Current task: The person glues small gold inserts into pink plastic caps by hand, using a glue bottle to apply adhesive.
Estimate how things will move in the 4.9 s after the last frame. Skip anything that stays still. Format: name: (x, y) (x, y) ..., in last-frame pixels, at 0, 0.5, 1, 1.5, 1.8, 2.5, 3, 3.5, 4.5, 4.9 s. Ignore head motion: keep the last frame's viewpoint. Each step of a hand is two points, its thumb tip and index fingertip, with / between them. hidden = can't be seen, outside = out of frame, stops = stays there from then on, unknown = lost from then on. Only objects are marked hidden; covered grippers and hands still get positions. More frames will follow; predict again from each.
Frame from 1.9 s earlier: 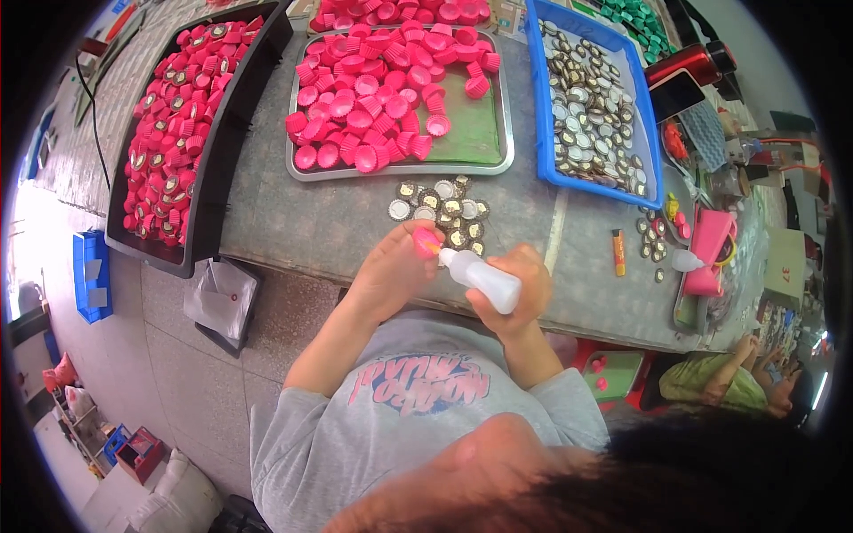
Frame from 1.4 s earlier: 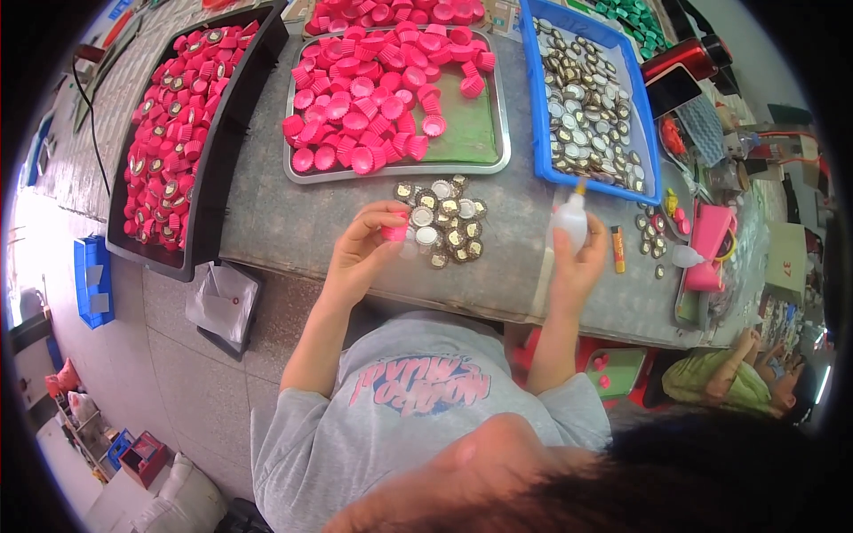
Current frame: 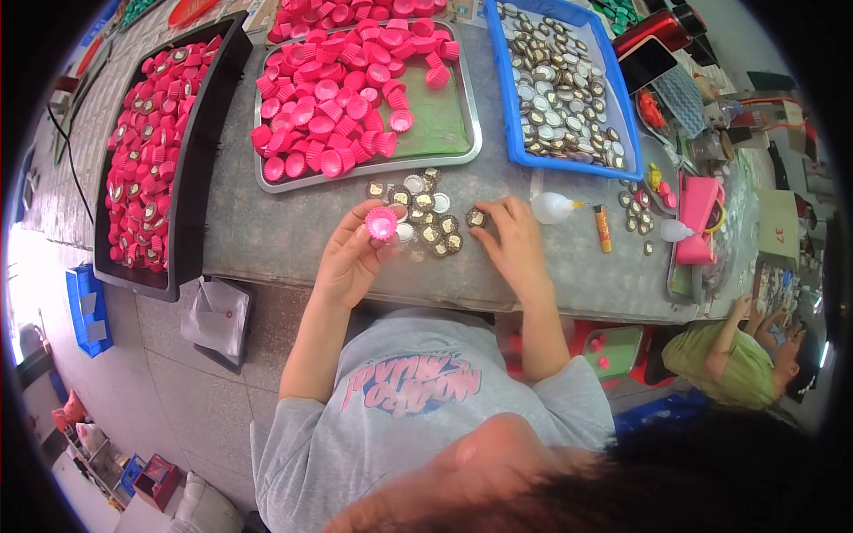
white glue bottle with yellow nozzle: (554, 207) (554, 207) (554, 207) (554, 207) (554, 207) (554, 207) (554, 207) (556, 203) (561, 212) (442, 220)
pink plastic cap: (381, 223) (407, 232) (402, 238) (405, 238) (408, 239) (413, 242) hidden hidden hidden hidden
round gold insert: (476, 217) (437, 233) (405, 238) (409, 238) hidden hidden hidden hidden hidden hidden
pink plastic cap: (331, 163) (331, 163) (331, 163) (331, 163) (331, 163) (331, 163) (331, 163) (332, 165) (347, 174) (409, 225)
left hand: (362, 225)/(377, 200) (387, 231)/(405, 209) (383, 230)/(406, 212) (395, 231)/(414, 211) (407, 245)/(411, 212) (397, 258)/(414, 228) (157, 163)/(174, 141) (344, 174)/(328, 152) (362, 180)/(353, 157) (428, 236)/(427, 202)
right hand: (478, 232)/(484, 206) (447, 248)/(454, 218) (419, 254)/(419, 223) (421, 255)/(421, 225) (415, 257)/(416, 223) (411, 249)/(407, 231) (535, 217)/(546, 203) (540, 204)/(551, 191) (548, 208)/(560, 193) (430, 236)/(437, 203)

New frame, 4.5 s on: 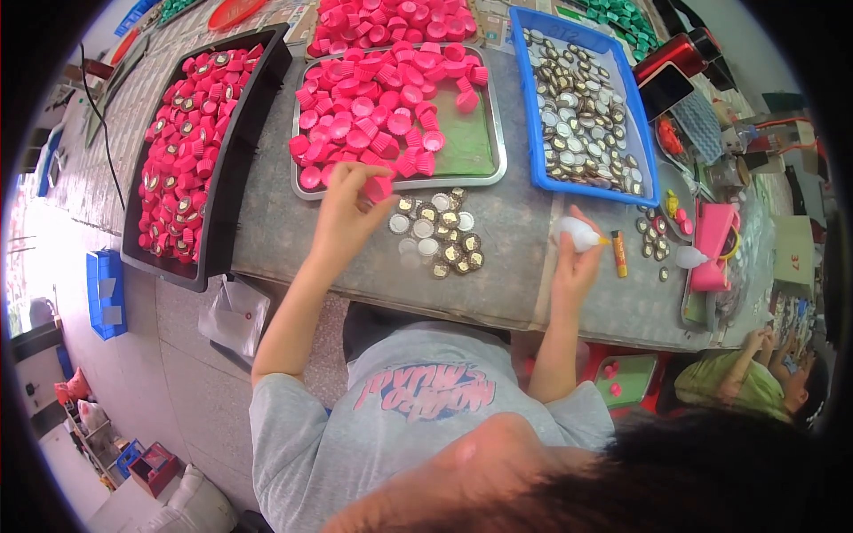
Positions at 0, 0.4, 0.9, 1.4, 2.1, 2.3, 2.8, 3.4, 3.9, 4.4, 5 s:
white glue bottle with yellow nozzle: (578, 235) (464, 237) (528, 258) (481, 288) (478, 280) (502, 273) (571, 223) (563, 225) stops
pink plastic cap: (377, 188) (433, 240) (420, 247) (425, 248) (425, 248) (409, 241) (389, 230) (377, 214) (393, 229) (407, 237) (411, 238)
left hand: (390, 196)/(384, 173) (450, 253)/(451, 220) (400, 240)/(433, 224) (403, 237)/(439, 231) (409, 236)/(432, 231) (407, 240)/(414, 225) (389, 246)/(392, 216) (357, 220)/(377, 191) (371, 228)/(393, 205) (385, 235)/(407, 215) (390, 236)/(412, 216)
right hand: (565, 230)/(578, 216) (452, 252)/(461, 221) (497, 268)/(541, 242) (448, 296)/(485, 272) (451, 285)/(485, 263) (481, 276)/(517, 256) (558, 227)/(578, 216) (501, 246)/(510, 235) (493, 243)/(499, 232) (501, 255)/(514, 238) (500, 252)/(513, 234)

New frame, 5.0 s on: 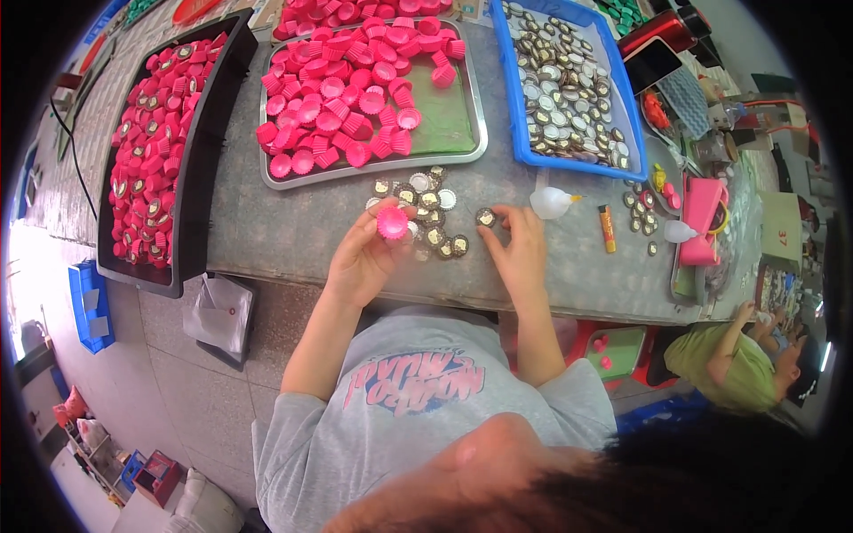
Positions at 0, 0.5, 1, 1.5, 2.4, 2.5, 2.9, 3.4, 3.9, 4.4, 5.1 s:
white glue bottle with yellow nozzle: (550, 201) (550, 201) (550, 201) (550, 201) (550, 201) (550, 201) (550, 201) (550, 201) (558, 205) (469, 227) (541, 238)
pink plastic cap: (392, 223) (410, 231) (414, 232) (419, 230) (443, 224) (466, 222) (454, 228) hidden hidden hidden hidden
round gold insert: (486, 217) (422, 235) (419, 234) (423, 231) hidden hidden hidden hidden hidden hidden hidden
pink plastic cap: hidden hidden hidden hidden hidden hidden hidden hidden (343, 153) (421, 228) (415, 230)
left hand: (370, 221)/(392, 198) (390, 223)/(415, 200) (398, 225)/(421, 209) (419, 238)/(418, 209) (436, 236)/(450, 210) (451, 231)/(469, 204) (451, 240)/(463, 207) (205, 133)/(181, 125) (355, 164)/(345, 151) (432, 250)/(412, 194) (417, 247)/(415, 195)
right hand: (485, 231)/(499, 212) (433, 250)/(438, 220) (429, 248)/(433, 221) (429, 249)/(430, 224) (439, 236)/(431, 218) (457, 231)/(448, 214) (453, 230)/(445, 213) (547, 224)/(569, 209) (543, 208)/(563, 189) (457, 241)/(464, 203) (527, 255)/(553, 222)

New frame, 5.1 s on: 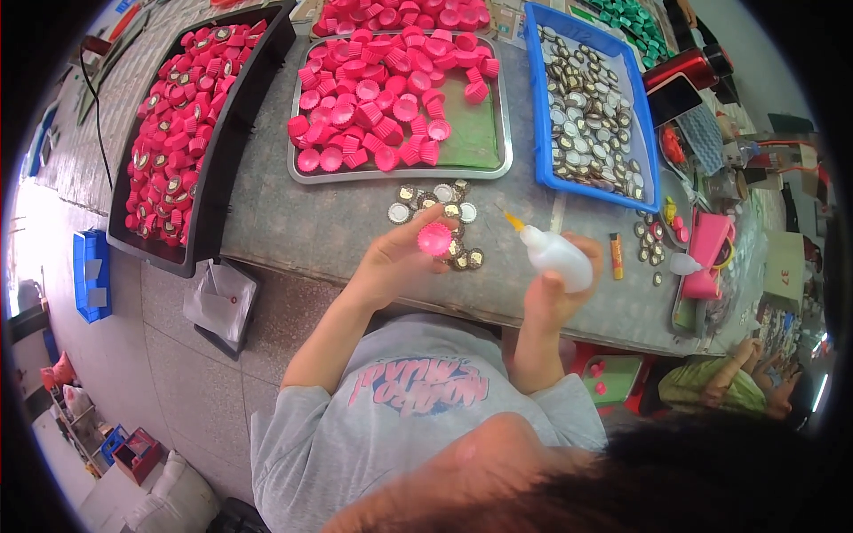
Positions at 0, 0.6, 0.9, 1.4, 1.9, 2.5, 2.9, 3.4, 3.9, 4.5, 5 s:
white glue bottle with yellow nozzle: (556, 257) (503, 296) (490, 295) (479, 293) (477, 292) (577, 238) (593, 236) stops
pink plastic cap: (435, 239) (430, 248) (425, 251) (427, 252) (428, 252) (399, 236) (390, 232) (382, 219) (405, 225) (431, 238) (425, 243)
round gold insert: hidden hidden hidden hidden hidden hidden hidden hidden (495, 247) (494, 241) (436, 246)
left hand: (436, 255)/(438, 205) (419, 242)/(447, 229) (406, 231)/(451, 237) (416, 237)/(449, 238) (419, 239)/(448, 240) (399, 233)/(417, 219) (392, 244)/(405, 208) (384, 235)/(380, 204) (395, 239)/(400, 203) (411, 238)/(434, 215) (408, 231)/(442, 218)
right hand: (542, 272)/(568, 243) (470, 318)/(513, 271) (452, 312)/(497, 271) (443, 304)/(485, 272) (444, 300)/(484, 271) (571, 245)/(594, 238) (585, 238)/(605, 226) (514, 264)/(525, 244) (498, 262)/(510, 235) (494, 258)/(505, 233) (447, 263)/(452, 230)

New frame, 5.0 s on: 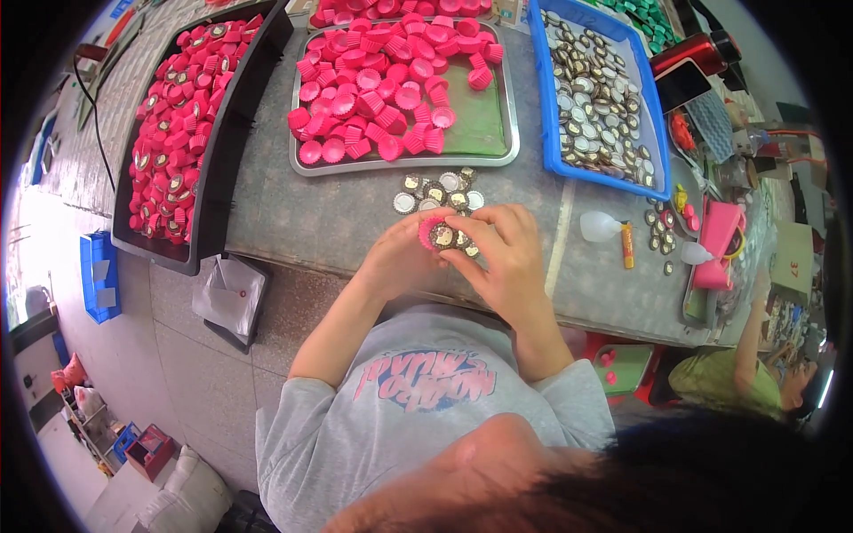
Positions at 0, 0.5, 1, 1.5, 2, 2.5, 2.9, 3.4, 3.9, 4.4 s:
pink plastic cap: (432, 233) (435, 235) (442, 230) (445, 238) (375, 206) (361, 200) (339, 193) (333, 184) hidden hidden
round gold insert: (443, 236) (441, 236) (446, 231) (408, 218) (370, 205) (356, 199) (335, 194) hidden hidden hidden
left hand: (414, 221)/(449, 207) (419, 220)/(455, 212) (441, 231)/(453, 204) (442, 249)/(458, 220) (375, 198)/(388, 182) (359, 194)/(371, 184) (332, 190)/(345, 173) (316, 184)/(324, 167) (140, 179)/(124, 178) (316, 159)/(319, 144)
right hand: (454, 254)/(459, 220) (453, 253)/(457, 221) (456, 247)/(458, 221) (454, 245)/(446, 225) (646, 236)/(653, 238) (625, 234)/(634, 243) (621, 232)/(624, 240) (621, 232)/(625, 239) (619, 232)/(622, 239) (626, 238)/(646, 228)

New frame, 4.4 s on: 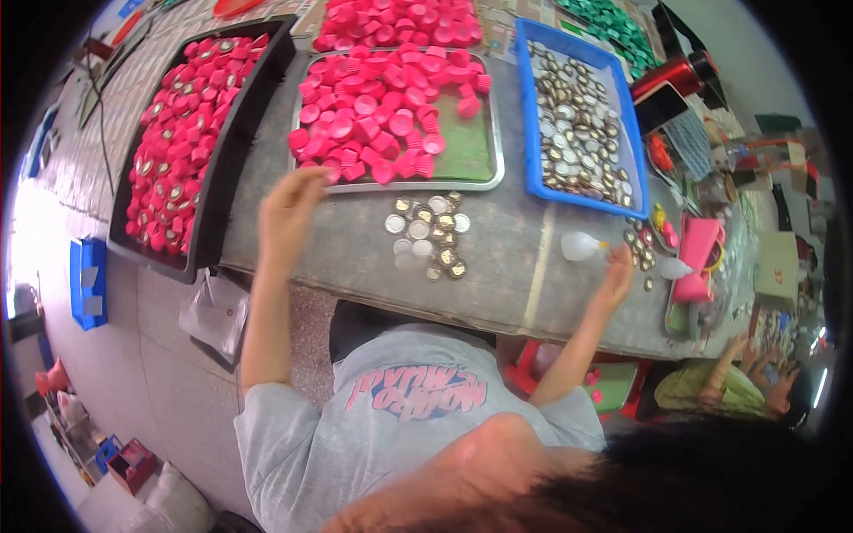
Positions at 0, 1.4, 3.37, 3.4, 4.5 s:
white glue bottle with yellow nozzle: (578, 245) (582, 246) (472, 281) (472, 281) (576, 239)
pink plastic cap: hidden (405, 225) (427, 243) (427, 243) (392, 222)
left hand: (315, 179)/(318, 165) (417, 230)/(417, 202) (412, 229)/(434, 223) (412, 229)/(434, 223) (396, 236)/(396, 205)
right hand: (606, 257)/(625, 247) (568, 243)/(583, 245) (440, 289)/(479, 262) (440, 289)/(479, 262) (567, 241)/(585, 230)

